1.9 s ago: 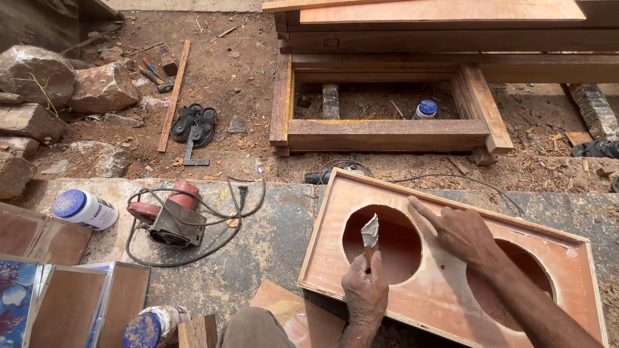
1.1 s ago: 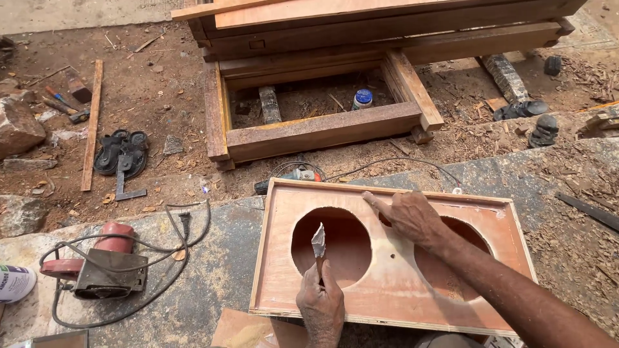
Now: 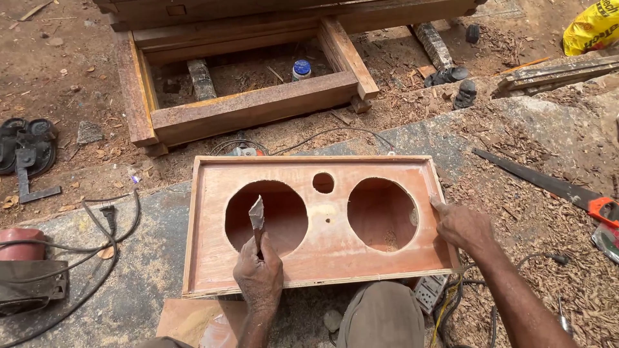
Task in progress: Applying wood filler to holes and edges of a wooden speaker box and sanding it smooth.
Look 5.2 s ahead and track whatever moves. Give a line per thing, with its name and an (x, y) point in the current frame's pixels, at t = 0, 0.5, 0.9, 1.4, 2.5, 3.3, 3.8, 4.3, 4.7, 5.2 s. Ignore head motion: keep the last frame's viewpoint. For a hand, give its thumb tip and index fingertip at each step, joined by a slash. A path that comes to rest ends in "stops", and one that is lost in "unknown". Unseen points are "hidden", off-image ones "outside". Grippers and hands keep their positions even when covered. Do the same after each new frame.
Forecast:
putty scraper blade: (257, 217) (283, 221) (281, 225) (280, 227) (282, 231) (282, 226) (287, 226) (298, 219) (298, 222) (284, 231)
left hand: (265, 239)/(266, 241) (287, 239)/(290, 250) (286, 244)/(290, 250) (283, 249)/(289, 257) (282, 247)/(283, 243) (282, 245)/(282, 239) (288, 243)/(287, 237) (299, 243)/(300, 248) (297, 246)/(297, 249) (283, 250)/(282, 244)
right hand: (445, 218)/(435, 200) (308, 248)/(327, 206) (284, 247)/(294, 216) (283, 244)/(289, 214) (438, 215)/(430, 198) (483, 240)/(453, 221) (485, 283)/(462, 269) outside outside (472, 278)/(473, 247)

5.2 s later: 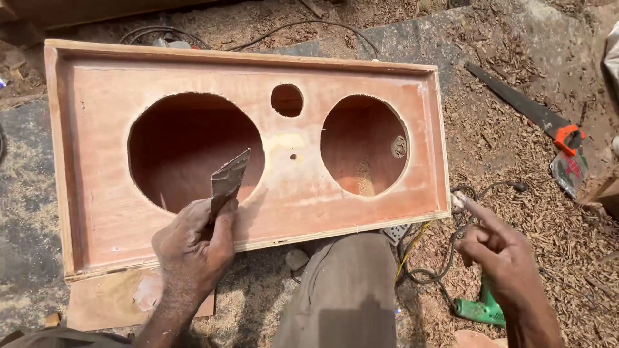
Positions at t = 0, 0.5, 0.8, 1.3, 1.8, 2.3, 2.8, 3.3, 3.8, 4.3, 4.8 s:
wooden speaker box: (276, 159) (276, 159) (276, 159) (276, 159) (276, 159) (276, 159) (276, 159) (276, 159) (276, 159) (276, 159) (286, 174)
putty scraper blade: (228, 182) (244, 182) (252, 185) (248, 182) (252, 180) (248, 175) (332, 284) (437, 202) (376, 237) (374, 228) (404, 217)
left hand: (227, 209)/(226, 200) (233, 209)/(233, 193) (239, 210)/(240, 197) (240, 207)/(232, 194) (241, 208)/(234, 195) (244, 208)/(247, 199) outside outside (14, 263)/outside (14, 207)/(13, 203) (78, 200)/(76, 210)
right hand: (462, 244)/(467, 205) (469, 241)/(454, 211) (457, 240)/(451, 209) (411, 252)/(419, 221) (319, 267)/(322, 234) (290, 302)/(309, 244) (332, 331)/(313, 297) (420, 218)/(430, 208) (380, 254)/(380, 236) (375, 233)/(370, 224) (415, 221)/(418, 209)

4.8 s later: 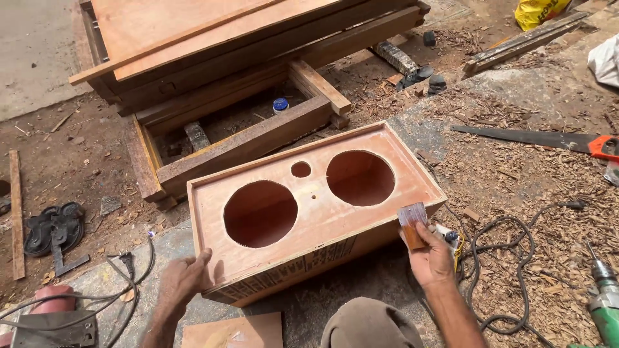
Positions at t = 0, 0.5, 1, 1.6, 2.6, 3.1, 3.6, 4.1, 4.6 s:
wooden speaker box: (312, 208) (310, 201) (315, 198) (318, 198) (321, 198) (324, 194) (318, 190) stops
putty scraper blade: (413, 223) (457, 170) (450, 185) (456, 176) (415, 205) (421, 190) (357, 237) (364, 223) (361, 230)
left hand: (204, 250)/(201, 264) (212, 252)/(215, 266) (223, 249)/(222, 264) (224, 249)/(224, 261) (230, 245)/(225, 260) (236, 245)/(228, 258) (236, 244)/(230, 252) stops
right hand: (420, 222)/(422, 215) (465, 176)/(460, 169) (455, 189)/(450, 184) (466, 179)/(465, 176) (410, 214)/(412, 204) (421, 193)/(420, 188) (365, 247)/(363, 236) (366, 225)/(365, 218) (360, 240)/(360, 231)

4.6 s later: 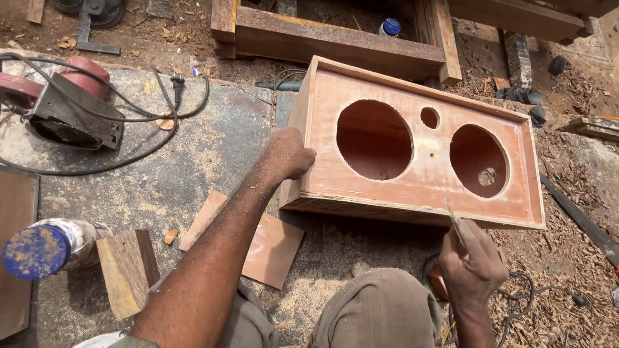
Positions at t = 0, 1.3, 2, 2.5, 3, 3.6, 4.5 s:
putty scraper blade: (456, 224) (471, 191) (539, 250) (443, 212) (452, 228) (419, 227) (424, 226)
right hand: (447, 232)/(453, 224) (471, 197)/(465, 194) (540, 250)/(552, 250) (439, 222)/(450, 215) (453, 230)/(456, 222) (425, 245)/(419, 222) (420, 230)/(424, 219)

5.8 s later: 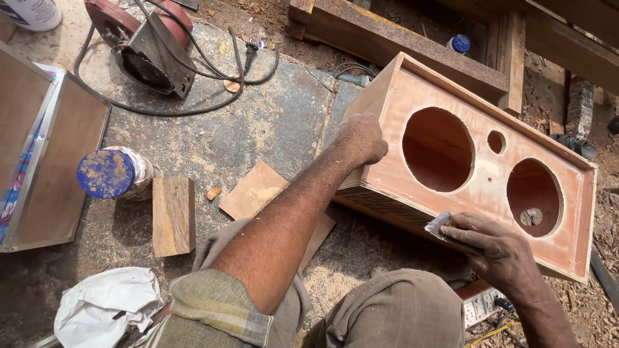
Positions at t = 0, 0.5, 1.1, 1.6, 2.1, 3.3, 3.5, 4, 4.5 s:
wooden speaker box: (474, 176) (468, 181) (457, 178) (455, 175) (491, 187) (474, 180) (475, 188) stops
putty scraper blade: (441, 226) (403, 233) (336, 240) (290, 246) (341, 238) (371, 194) (392, 222) (402, 216) (409, 213)
left hand: (379, 143)/(367, 140) (381, 151)/(367, 142) (365, 121)/(346, 127) (348, 149)/(349, 133) (368, 148)/(365, 140) (356, 129)/(348, 125) (357, 128)/(350, 126) (359, 138)/(349, 128) (354, 126)/(348, 120)
right hand: (463, 245)/(447, 232) (400, 246)/(400, 230) (342, 251)/(332, 241) (289, 239)/(287, 236) (350, 246)/(346, 239) (391, 210)/(378, 190) (418, 237)/(394, 218) (401, 231)/(402, 213) (428, 232)/(413, 215)

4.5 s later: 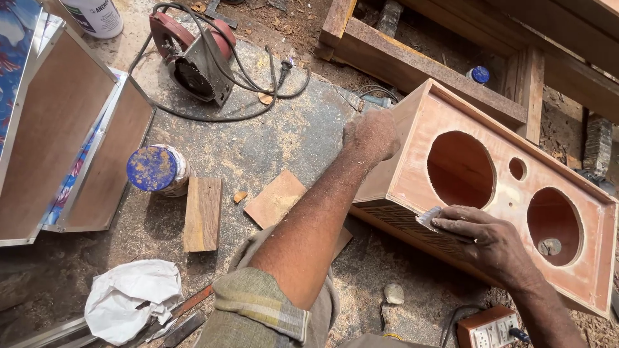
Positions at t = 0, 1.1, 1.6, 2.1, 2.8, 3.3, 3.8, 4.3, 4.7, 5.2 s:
wooden speaker box: (493, 200) (493, 189) (507, 202) (504, 195) (483, 187) (477, 180) (464, 183) (473, 183) (459, 179) (450, 178)
putty scraper blade: (431, 219) (487, 231) (473, 233) (415, 213) (510, 268) (583, 228) (572, 187) (521, 154) (505, 165) (507, 272)
left hand: (388, 134)/(381, 129) (393, 139)/(384, 130) (390, 128)/(381, 124) (402, 126)/(385, 120) (387, 132)/(371, 131) (417, 114)/(383, 111) (397, 105)/(362, 100) (406, 105)/(373, 106) (397, 97)/(368, 106) (395, 101)/(361, 111)
right hand: (449, 240)/(435, 222) (484, 236)/(484, 234) (476, 242)/(480, 239) (429, 220)/(431, 221) (496, 270)/(511, 265) (577, 236)/(578, 236) (571, 196)/(571, 193) (518, 155)/(517, 154) (507, 175)/(505, 169) (496, 279)/(506, 277)

